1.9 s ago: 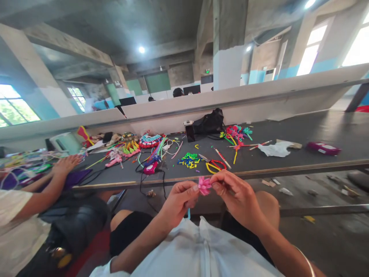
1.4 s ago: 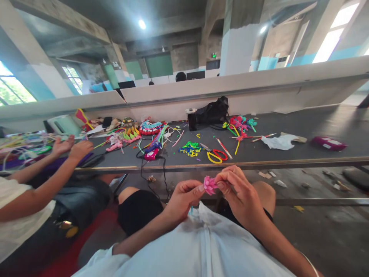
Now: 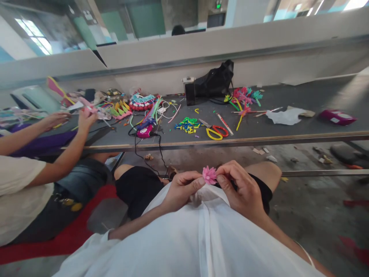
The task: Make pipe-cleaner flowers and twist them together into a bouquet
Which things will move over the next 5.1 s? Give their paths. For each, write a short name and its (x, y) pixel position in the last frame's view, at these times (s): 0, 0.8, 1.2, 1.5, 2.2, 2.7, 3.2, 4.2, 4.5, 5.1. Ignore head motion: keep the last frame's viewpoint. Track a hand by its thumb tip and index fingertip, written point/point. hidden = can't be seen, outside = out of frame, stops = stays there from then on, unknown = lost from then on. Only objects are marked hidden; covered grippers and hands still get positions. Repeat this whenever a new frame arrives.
pink pipe-cleaner flower: (209, 175) (207, 173) (208, 176) (209, 178) (209, 177) (210, 178) (208, 175) (203, 172) (198, 165) (202, 168)
left hand: (205, 180)/(208, 183) (204, 178)/(207, 177) (206, 182)/(209, 181) (207, 182)/(210, 181) (207, 182)/(209, 178) (208, 182)/(210, 179) (205, 178)/(206, 180) (199, 175)/(202, 179) (194, 168)/(198, 173) (199, 171)/(201, 171)
right hand: (220, 175)/(217, 180) (221, 176)/(217, 174) (218, 176)/(216, 181) (218, 177)/(217, 184) (218, 177)/(216, 182) (218, 178)/(215, 183) (249, 187)/(253, 181) (245, 164)/(247, 167) (225, 164)/(224, 163) (209, 168)/(207, 169)

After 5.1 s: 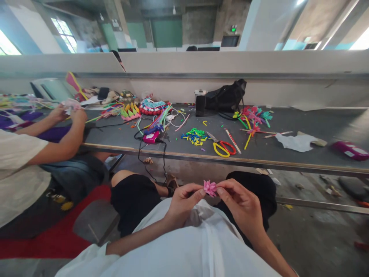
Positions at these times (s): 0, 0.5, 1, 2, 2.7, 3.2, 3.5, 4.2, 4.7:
pink pipe-cleaner flower: (210, 189) (212, 193) (210, 189) (215, 196) (217, 196) (216, 196) (216, 197) (215, 196) (216, 199)
left hand: (207, 191)/(208, 191) (208, 194)/(209, 196) (207, 194)/(207, 192) (213, 200)/(214, 204) (215, 199)/(215, 205) (214, 197)/(211, 208) (214, 199)/(211, 207) (214, 196)/(211, 205) (215, 200)/(213, 207)
right hand: (219, 190)/(216, 191) (219, 192)/(218, 199) (225, 194)/(221, 194) (225, 194)/(223, 201) (227, 198)/(222, 200) (226, 197)/(223, 200) (225, 198)/(223, 203) (223, 197)/(221, 200) (223, 197)/(221, 205)

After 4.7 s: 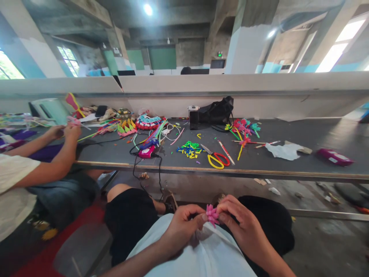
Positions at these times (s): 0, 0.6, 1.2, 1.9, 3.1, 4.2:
pink pipe-cleaner flower: (212, 215) (209, 211) (209, 211) (204, 204) (203, 200) (206, 202)
left hand: (211, 215)/(210, 224) (206, 210)/(205, 220) (206, 211)/(205, 222) (200, 204)/(201, 214) (200, 203)/(199, 212) (202, 205)/(203, 211)
right hand: (219, 212)/(217, 220) (219, 212)/(217, 216) (218, 210)/(216, 217) (221, 204)/(216, 204) (212, 211)/(210, 208) (216, 208)/(212, 207)

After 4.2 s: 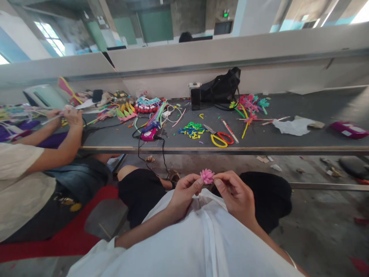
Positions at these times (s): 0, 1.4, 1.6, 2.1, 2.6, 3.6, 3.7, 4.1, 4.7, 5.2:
pink pipe-cleaner flower: (207, 176) (209, 180) (210, 180) (211, 182) stops
left hand: (204, 180)/(205, 185) (208, 184)/(210, 187) (209, 185)/(211, 186) (211, 188)/(213, 190) (209, 187)/(212, 190) (210, 188)/(212, 194) (210, 188)/(213, 197) (209, 189)/(211, 191) stops
right hand: (217, 182)/(213, 181) (221, 183)/(216, 182) (218, 186)/(214, 184) (218, 185)/(215, 189) (219, 187)/(217, 191) (220, 185)/(217, 189) (220, 185)/(216, 190) (216, 190)/(215, 188) (219, 186)/(218, 192) (220, 186)/(216, 189)

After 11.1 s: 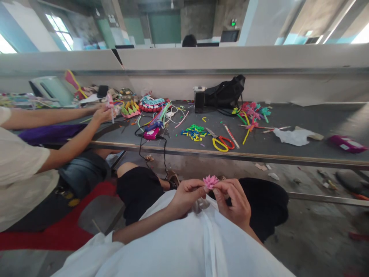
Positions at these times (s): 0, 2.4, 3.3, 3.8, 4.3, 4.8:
pink pipe-cleaner flower: (210, 182) (187, 103) stops
left hand: (211, 189)/(212, 190) (187, 107)/(188, 109) (189, 107)/(190, 110) (190, 110)/(191, 111) (189, 110)/(192, 111) (188, 107)/(190, 112)
right hand: (217, 188)/(214, 189) (190, 111)/(189, 109) (191, 107)/(189, 107) stops

